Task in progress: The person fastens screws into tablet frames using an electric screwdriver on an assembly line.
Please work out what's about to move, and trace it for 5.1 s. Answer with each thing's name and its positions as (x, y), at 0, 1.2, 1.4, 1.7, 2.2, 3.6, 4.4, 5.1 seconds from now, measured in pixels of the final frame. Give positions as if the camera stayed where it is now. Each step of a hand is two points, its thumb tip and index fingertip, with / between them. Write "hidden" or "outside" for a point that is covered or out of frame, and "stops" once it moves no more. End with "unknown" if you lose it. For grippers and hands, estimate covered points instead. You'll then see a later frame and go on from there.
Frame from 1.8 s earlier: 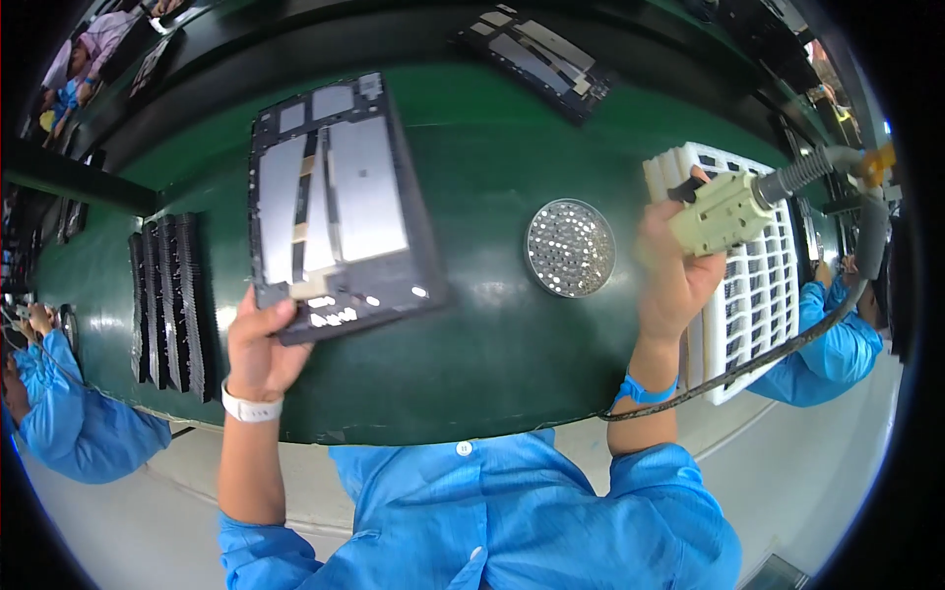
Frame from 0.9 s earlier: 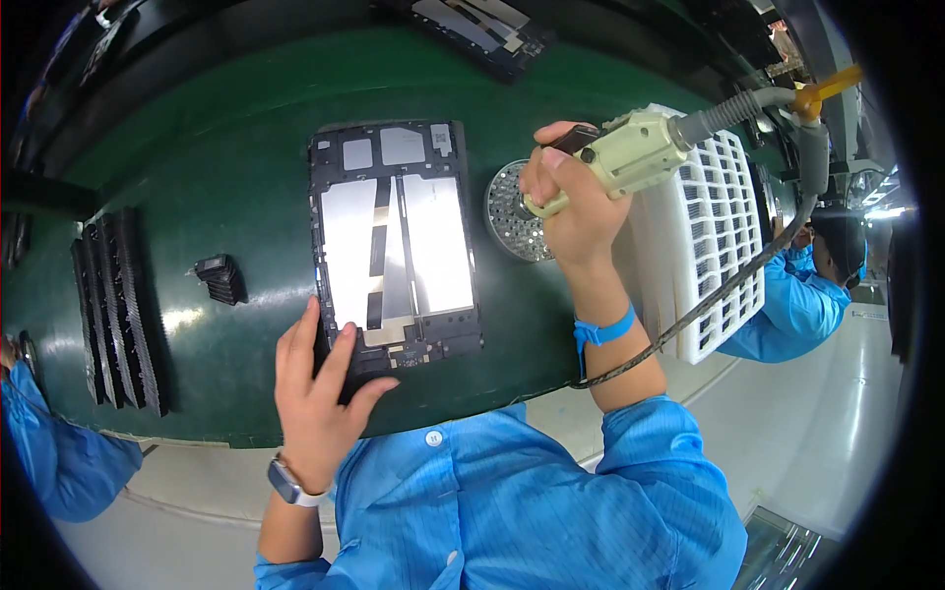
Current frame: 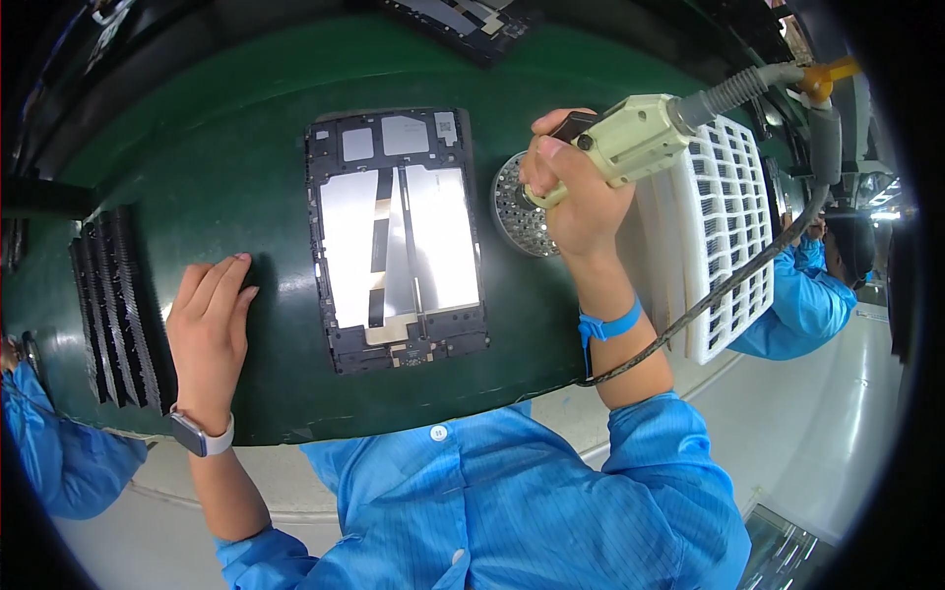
black tablet frame with silver panel: (397, 240) (400, 245) (399, 246) (408, 243) (414, 266) (410, 338) stops
pale green electric screwdriver: (628, 142) (679, 181) (680, 175) (695, 163) (689, 139) (598, 145) (648, 142) (677, 145)
left hand: (244, 295)/(247, 270) (447, 118)/(436, 108) (456, 127)/(439, 114) (463, 127)/(446, 108) (454, 137)/(441, 132) (449, 209)/(447, 200) stops
right hand: (547, 143)/(549, 128) (582, 166)/(598, 139) (586, 158)/(594, 130) (619, 141)/(615, 114) (595, 118)/(588, 92) (481, 160)/(481, 136) (567, 130)/(559, 107) (576, 130)/(563, 104)

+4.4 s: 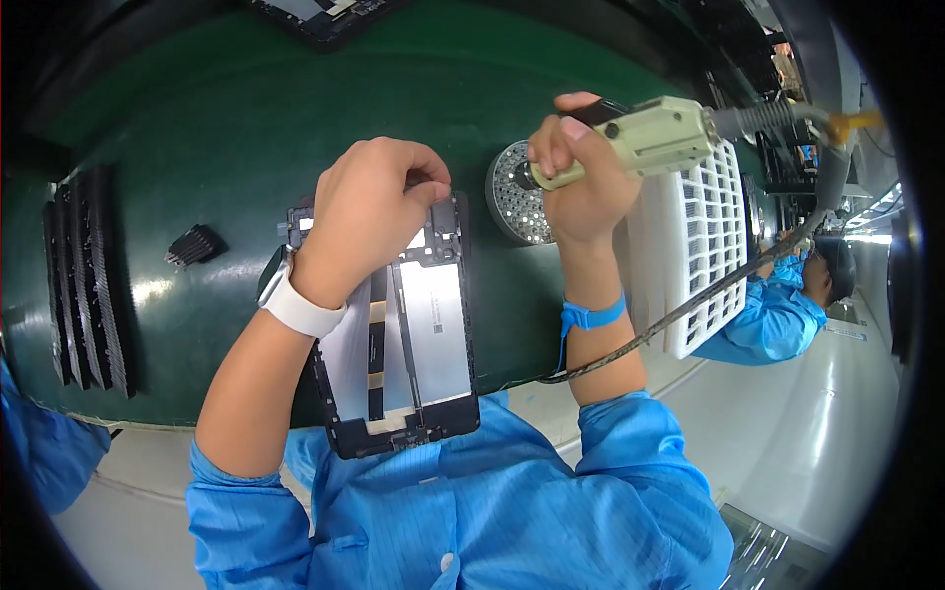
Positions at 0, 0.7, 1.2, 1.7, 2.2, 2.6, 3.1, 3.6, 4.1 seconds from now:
black tablet frame with silver panel: (391, 322) (383, 322) (380, 321) (383, 318) (382, 336) (90, 62) (127, 16) (82, 56) (82, 56)
black tablet frame with silver panel: (322, 15) (322, 15) (322, 15) (322, 15) (322, 15) (322, 15) (322, 15) outside (399, 172)
pale green electric screwdriver: (647, 142) (679, 146) (606, 164) (586, 194) (667, 195) (662, 200) (653, 214) (656, 197) (662, 155)
left hand: (435, 192)/(435, 186) (436, 187)/(436, 180) (438, 187)/(441, 180) (332, 302)/(312, 246) (351, 455)/(308, 384) (36, 153)/(45, 132) (123, 57)/(100, 44) (215, 3)/(207, 8) (332, 244)/(283, 166)
right hand: (572, 122)/(566, 99) (584, 122)/(575, 97) (479, 180)/(480, 155) (455, 211)/(461, 181) (560, 179)/(557, 134) (579, 175)/(592, 143) (569, 188)/(584, 160) (570, 181)/(585, 148) (574, 137)/(584, 117)

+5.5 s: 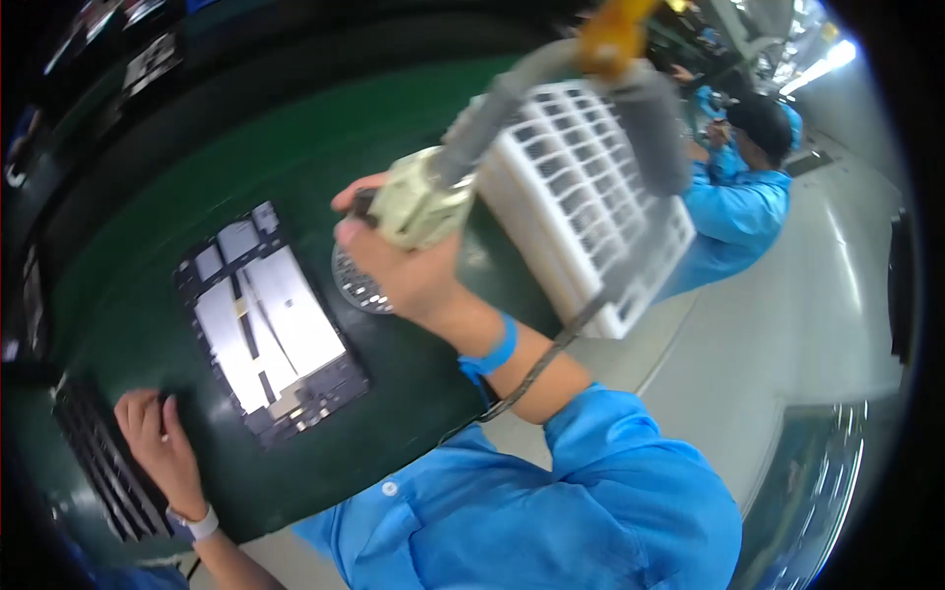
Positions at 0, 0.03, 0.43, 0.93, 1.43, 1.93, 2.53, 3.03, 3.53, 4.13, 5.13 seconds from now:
black tablet frame with silver panel: (270, 324) (270, 324) (270, 324) (278, 323) (304, 347) (332, 419) (342, 417) (348, 418) (354, 417) (365, 405) (283, 304)
pale green electric screwdriver: (421, 199) (432, 195) (466, 197) (468, 204) (470, 187) (386, 217) (375, 218) (430, 171) (420, 182) (369, 269) (492, 212)
left hand: (162, 403)/(158, 401) (162, 399)/(158, 401) (270, 232)/(260, 219) (279, 189)/(266, 180) (296, 228)/(281, 222) (321, 299)/(319, 299) (319, 300)/(322, 297) (318, 302)/(316, 294) (316, 303)/(317, 297) (320, 300)/(320, 301) (330, 417)/(305, 382)
right hand: (352, 223)/(359, 194) (357, 220)/(363, 191) (369, 228)/(376, 193) (368, 232)/(374, 199) (375, 214)/(375, 186) (311, 267)/(293, 242) (307, 268)/(294, 247) (362, 197)/(351, 180) (354, 213)/(338, 197) (311, 315)/(292, 286) (411, 238)/(399, 203)

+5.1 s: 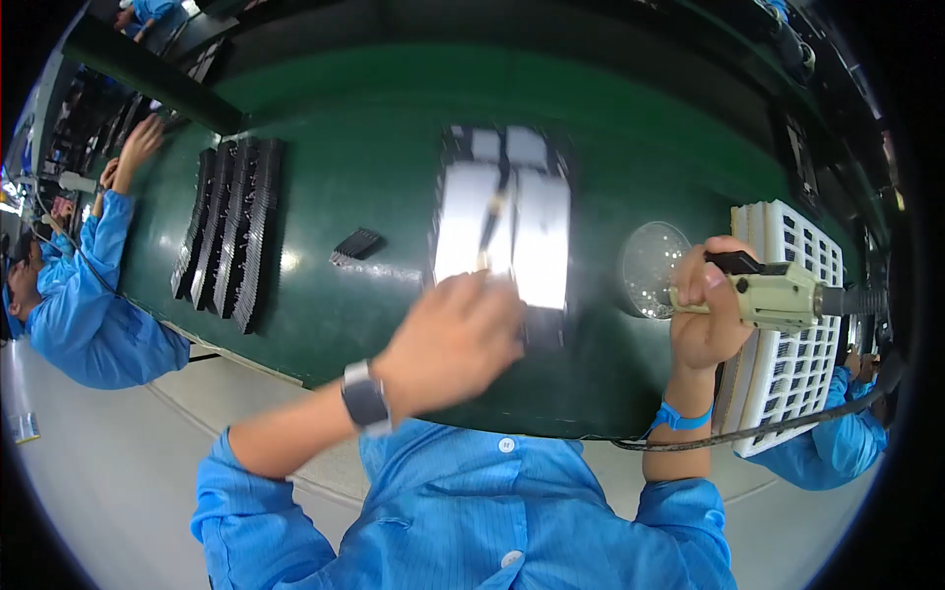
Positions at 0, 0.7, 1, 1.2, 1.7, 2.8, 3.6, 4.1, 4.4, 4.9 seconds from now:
black tablet frame with silver panel: (502, 233) (380, 46) stops
pale green electric screwdriver: (768, 296) (763, 254) (749, 268) (744, 255) (739, 260) (777, 292) (767, 288) (765, 289) stops
left hand: (502, 355)/(511, 313) (690, 447)/(674, 437) unknown
right hand: (707, 271)/(713, 240) (719, 226)/(735, 211) (696, 245)/(722, 225) (692, 234)/(717, 214) (684, 241)/(715, 221) (731, 271)/(742, 230) (710, 263)/(724, 225) (708, 264)/(723, 227) (708, 268)/(723, 230) (701, 265)/(714, 231)

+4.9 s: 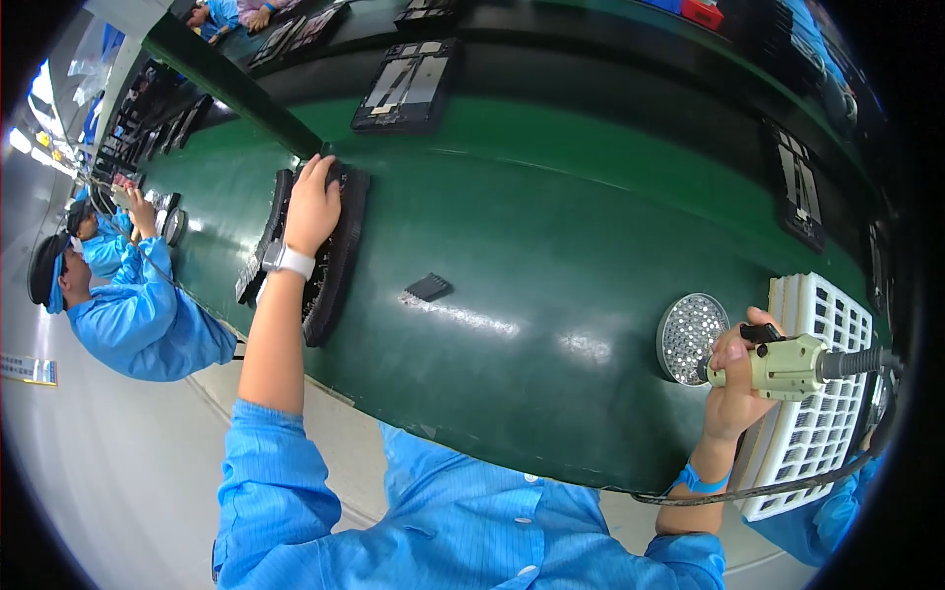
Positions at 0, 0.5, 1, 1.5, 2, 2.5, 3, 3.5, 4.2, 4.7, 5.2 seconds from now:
left hand: (332, 181)/(329, 157) (337, 169)/(339, 147) (327, 166)/(325, 148) (265, 256)/(252, 237) (267, 271)/(250, 246) (264, 271)/(246, 246) (278, 236)/(263, 214) (284, 229)/(267, 209) (288, 206)/(274, 187) (293, 200)/(280, 179) (295, 177)/(279, 170)

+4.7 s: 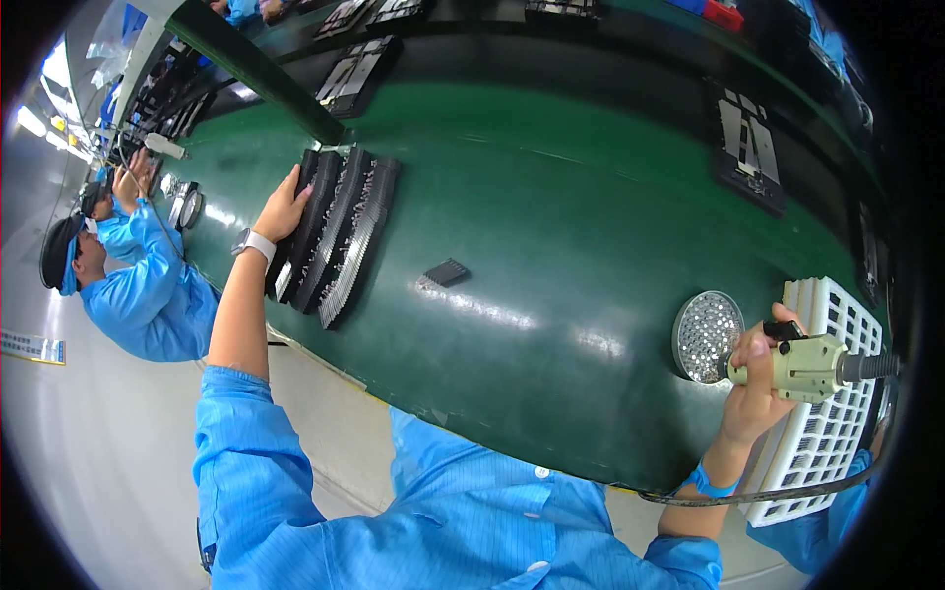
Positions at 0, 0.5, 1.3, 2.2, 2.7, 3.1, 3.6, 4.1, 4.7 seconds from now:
left hand: (308, 182)/(295, 162) (311, 160)/(295, 153) (308, 143)/(297, 134) (336, 151)/(334, 143) (336, 164)/(329, 138) (330, 184)/(322, 155) (323, 206)/(318, 174) (316, 230)/(308, 197) (298, 273)/(294, 239)

